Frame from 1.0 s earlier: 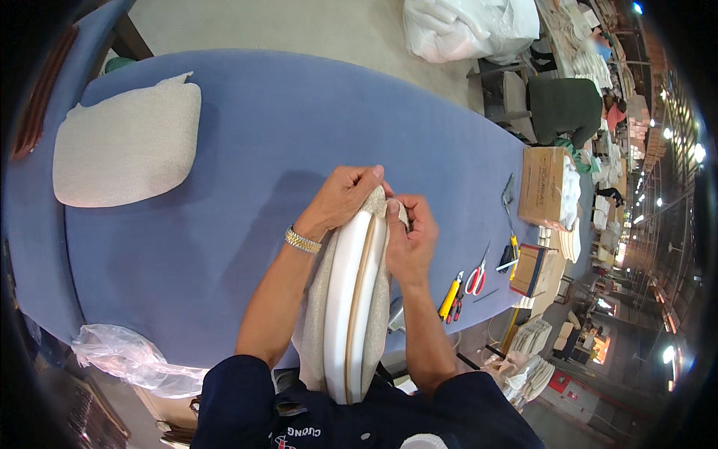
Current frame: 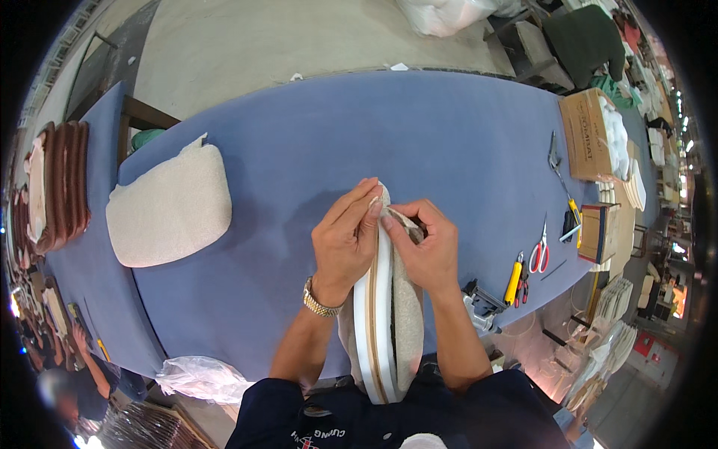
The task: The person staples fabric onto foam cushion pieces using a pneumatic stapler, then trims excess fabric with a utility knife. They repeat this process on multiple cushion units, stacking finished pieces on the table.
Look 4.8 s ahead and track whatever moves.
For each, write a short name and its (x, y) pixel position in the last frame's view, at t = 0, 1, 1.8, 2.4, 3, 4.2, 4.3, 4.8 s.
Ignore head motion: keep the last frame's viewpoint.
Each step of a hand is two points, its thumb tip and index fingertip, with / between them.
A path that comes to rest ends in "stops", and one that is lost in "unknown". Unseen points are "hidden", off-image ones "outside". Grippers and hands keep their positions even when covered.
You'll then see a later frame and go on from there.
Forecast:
foam cushion with wood core and beige fabric: (379, 297) (385, 287) (374, 284) (372, 282) (371, 285) (375, 266) (377, 266) (369, 268)
grey pneumatic stapler: (482, 309) (482, 309) (470, 301) (418, 236) (431, 250) (430, 239) (434, 233) (451, 249)
left hand: (378, 202)/(379, 188) (385, 220)/(379, 222) (376, 222)/(367, 226) (382, 226)/(371, 225) (403, 174)/(407, 198) (401, 167)/(412, 194) (404, 168)/(413, 193) (399, 180)/(408, 195)
right hand: (390, 215)/(395, 211) (402, 259)/(396, 230) (471, 317)/(483, 283) (429, 275)/(407, 194) (429, 288)/(421, 210) (432, 281)/(415, 198) (432, 281)/(420, 197) (443, 278)/(435, 208)

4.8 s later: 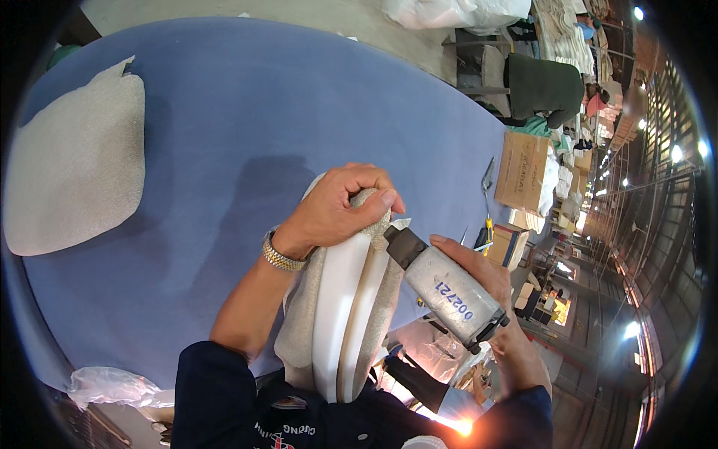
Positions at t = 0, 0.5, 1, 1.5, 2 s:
foam cushion with wood core and beige fabric: (340, 292) (341, 288) (339, 284) (334, 292) (332, 309)
grey pneumatic stapler: (447, 287) (432, 281) (436, 267) (431, 257) (449, 265)
left hand: (395, 197)/(393, 212) (394, 191)/(395, 208) (388, 166)/(409, 156) (382, 155)/(395, 132) (382, 155)/(376, 138)
right hand: (426, 310)/(432, 240) (419, 313)/(416, 227) (419, 297)/(413, 216) (414, 292)/(409, 209) (421, 284)/(437, 246)

